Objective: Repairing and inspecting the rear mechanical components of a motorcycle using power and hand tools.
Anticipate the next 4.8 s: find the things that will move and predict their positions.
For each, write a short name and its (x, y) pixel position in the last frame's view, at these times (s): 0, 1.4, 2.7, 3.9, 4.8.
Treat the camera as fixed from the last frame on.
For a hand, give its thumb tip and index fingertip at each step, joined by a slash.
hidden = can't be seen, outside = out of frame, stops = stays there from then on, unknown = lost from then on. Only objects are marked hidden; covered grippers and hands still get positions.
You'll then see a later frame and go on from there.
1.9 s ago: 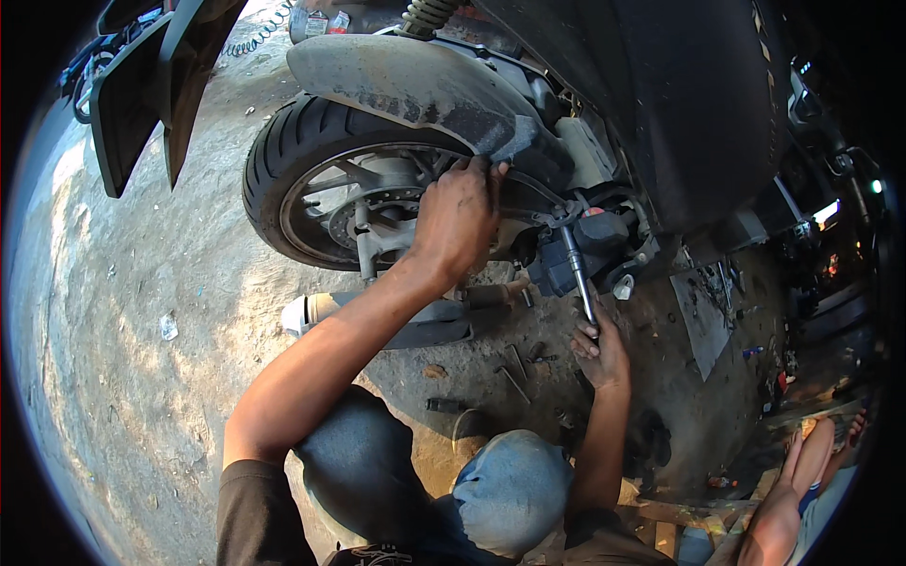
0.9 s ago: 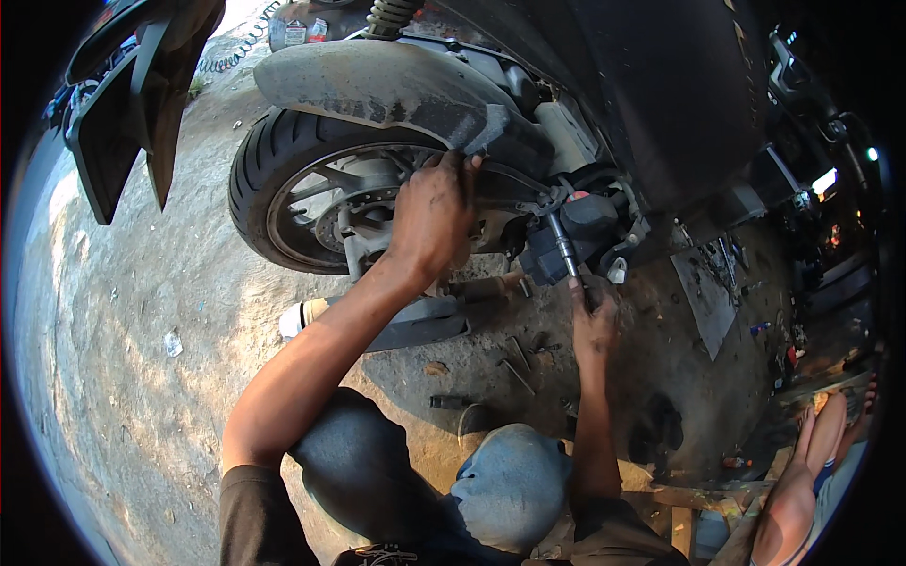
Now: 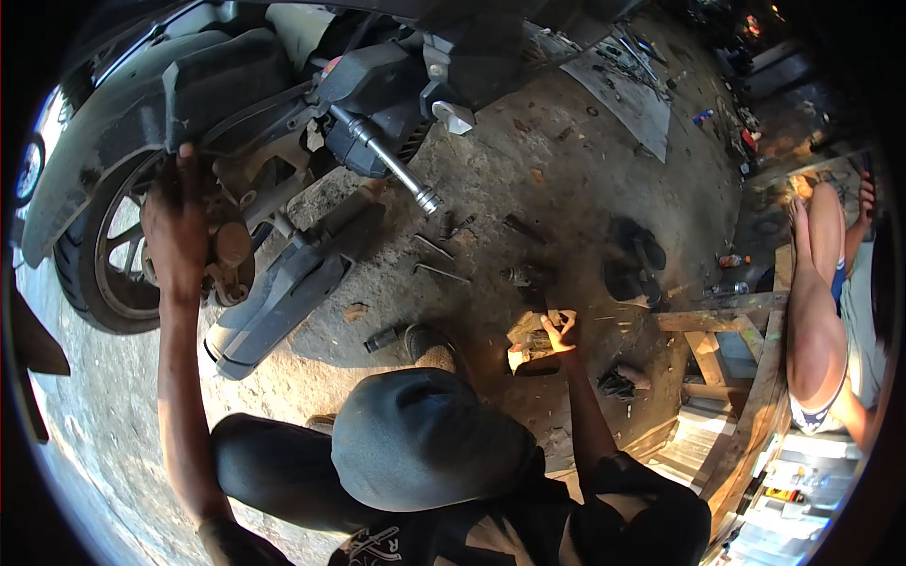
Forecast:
chrome socket with extension bar: (385, 158) (383, 157) (387, 149) (411, 274) (411, 238)
cordless impact wrench: (535, 318) (429, 267) (427, 259) (495, 276) (465, 267)
right hand: (546, 316)/(554, 311) (434, 281)/(443, 268) (433, 265)/(442, 244) (493, 281)/(494, 285) (429, 253)/(437, 247)

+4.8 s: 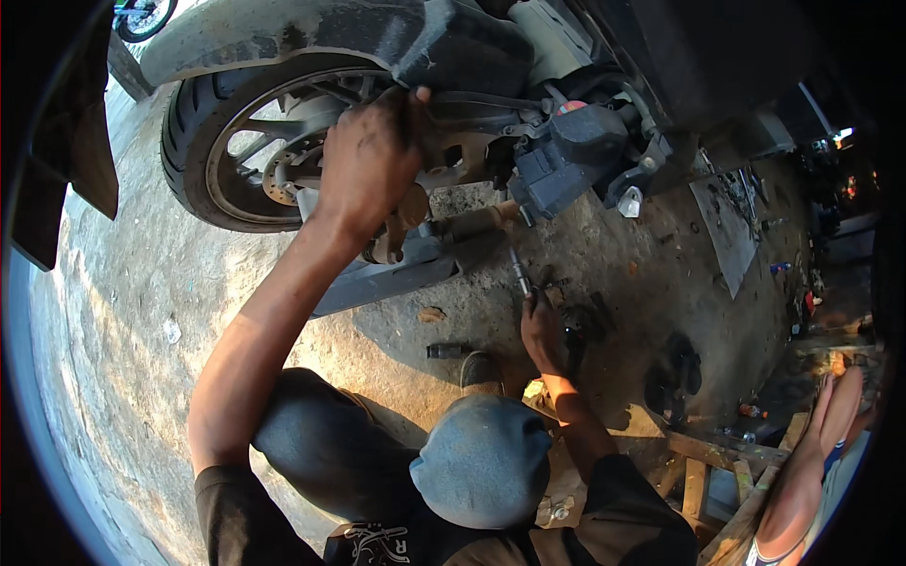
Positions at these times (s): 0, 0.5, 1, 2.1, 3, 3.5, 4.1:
chrome socket with extension bar: (521, 276) (512, 223) (513, 217) (519, 237) (524, 243) (522, 233) (515, 233)
cordless impact wrench: (575, 335) (575, 335) (575, 335) (580, 339) (551, 337) (533, 333) (532, 335)
right hand: (524, 295)/(531, 292) (524, 247)/(527, 248) (525, 244)/(534, 244) (575, 337)/(584, 328) (535, 331)/(531, 341) (515, 323)/(509, 329) (513, 327)/(512, 340)

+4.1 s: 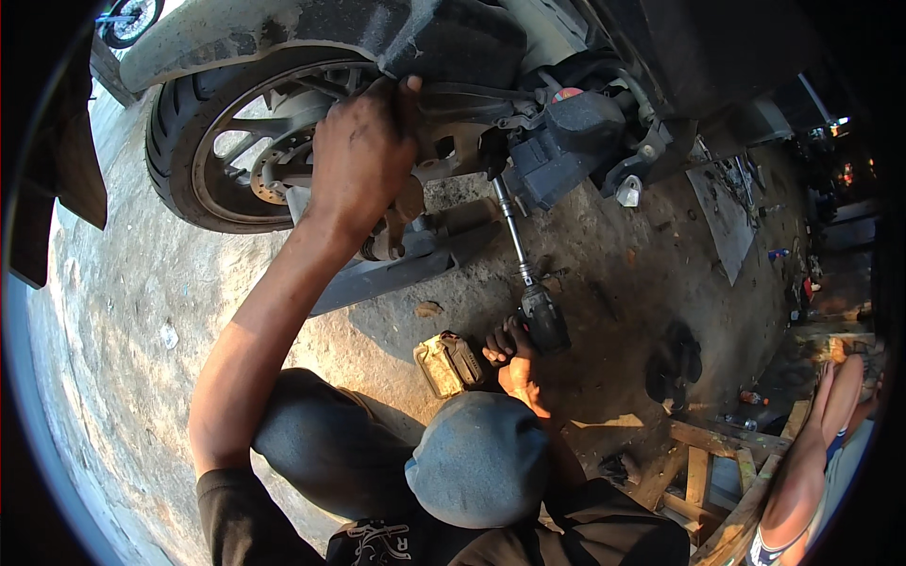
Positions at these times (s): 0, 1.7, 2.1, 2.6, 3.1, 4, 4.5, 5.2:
cordless impact wrench: (531, 328) (527, 327) (526, 327) (527, 326) (530, 327) (522, 320) (529, 315) (528, 310)
right hand: (511, 320)/(510, 334) (506, 319)/(507, 335) (499, 321)/(502, 331) (520, 318)/(513, 327) (502, 324)/(503, 337) (494, 317)/(492, 328) (504, 309)/(506, 325) (503, 308)/(503, 316)

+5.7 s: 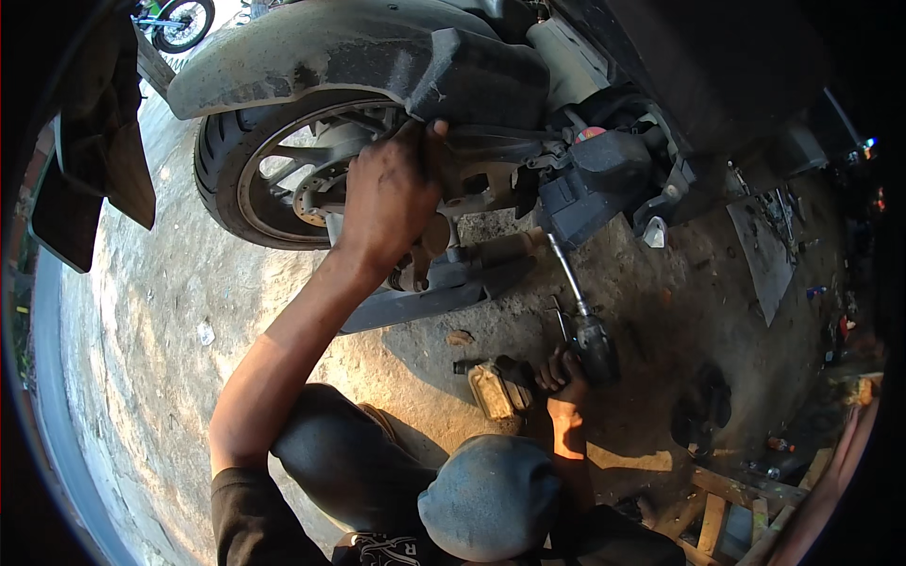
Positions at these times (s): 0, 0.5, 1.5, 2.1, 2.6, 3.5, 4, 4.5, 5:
chrome socket with extension bar: (568, 272) (646, 314) stops
cordless impact wrench: (585, 358) (656, 385) stops
bronze brake caliper: (428, 245) (431, 244) (414, 252) (409, 246) (409, 240) (406, 250) (412, 259) (443, 248) (406, 254)
long steel bolt: hidden hidden hidden hidden hidden hidden hidden (669, 300) (735, 194)
left hand: (442, 126)/(424, 154) (442, 131)/(426, 159) (449, 121)/(431, 141) (443, 121)/(427, 140) (441, 117)/(423, 136) (433, 142)/(411, 145) (428, 151)/(406, 151) (431, 149)/(414, 170) (406, 141)/(386, 147)
right hand: (568, 355)/(558, 356) (653, 367)/(648, 369) (547, 158)/(552, 167) (541, 158)/(547, 176) (541, 165)/(544, 177) (513, 181)/(527, 167) (488, 199)/(517, 175) (671, 298)/(669, 290) (735, 190)/(737, 190)

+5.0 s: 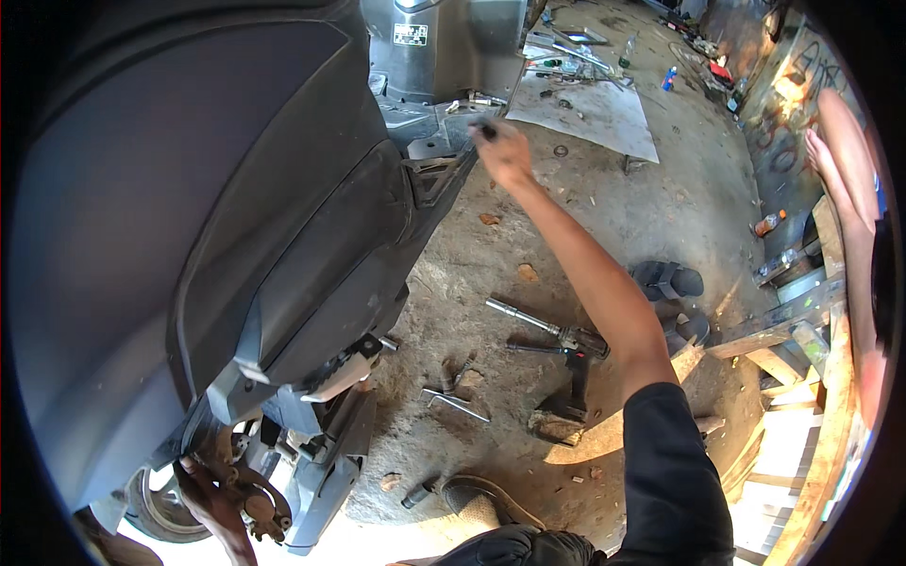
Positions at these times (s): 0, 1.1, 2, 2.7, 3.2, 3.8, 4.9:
bronze brake caliper: (259, 508) (259, 491) hidden (277, 509) (266, 502) stops
left hand: (184, 460)/(190, 452) (214, 449)/(208, 445) (216, 434)/(213, 435) (237, 471)/(233, 469) (216, 448)/(212, 445) (211, 441)/(203, 437) (218, 453)/(203, 440)
right hand: (475, 127)/(482, 120) (474, 100)/(485, 93) (464, 100)/(483, 78) (468, 103)/(480, 92) (475, 88)/(483, 72) (471, 85)/(478, 74) (471, 93)/(478, 94)

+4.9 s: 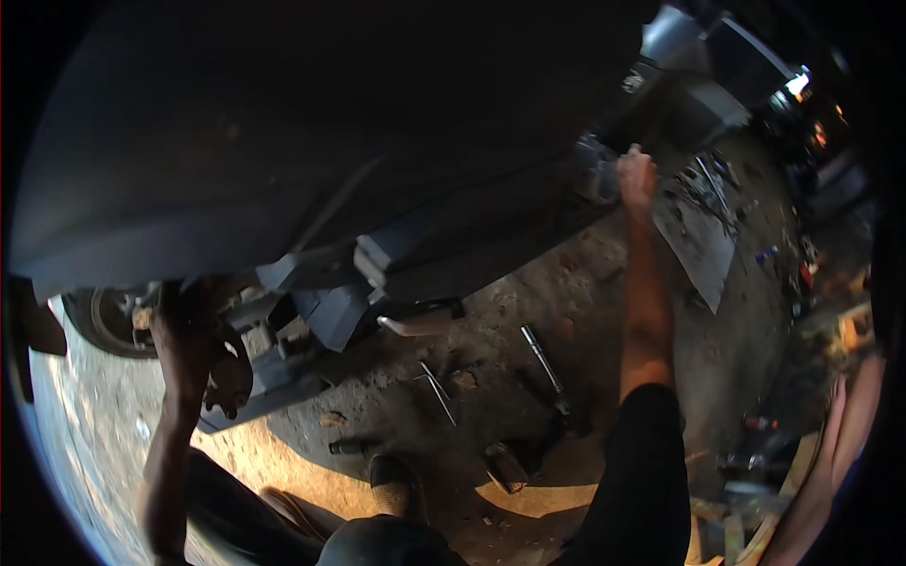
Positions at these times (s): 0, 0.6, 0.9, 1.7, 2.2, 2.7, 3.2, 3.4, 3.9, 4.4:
bronze brake caliper: (228, 375) (226, 373) (222, 370) (227, 377) (231, 371) (230, 374) (228, 377) (225, 379) (215, 377) (213, 395)
handful of bolts and small metal parts: (631, 156) (598, 325) (438, 436) (411, 410) stops
left hand: (212, 296)/(207, 273) (204, 274)/(197, 272) (207, 273)/(198, 265) (209, 290)/(204, 280) (209, 293)/(199, 257) (205, 291)/(196, 278) (201, 285)/(198, 272) (203, 283)/(193, 265) (208, 272)/(198, 250) (213, 284)/(200, 259)
right hand: (627, 155)/(630, 159) (625, 287)/(623, 296) (461, 395)/(458, 399) (442, 385)/(428, 383) (437, 407)/(436, 396) (440, 406)/(440, 395) (433, 406)/(437, 402) (442, 404)/(449, 398) (320, 357)/(321, 341) (279, 289)/(286, 281)

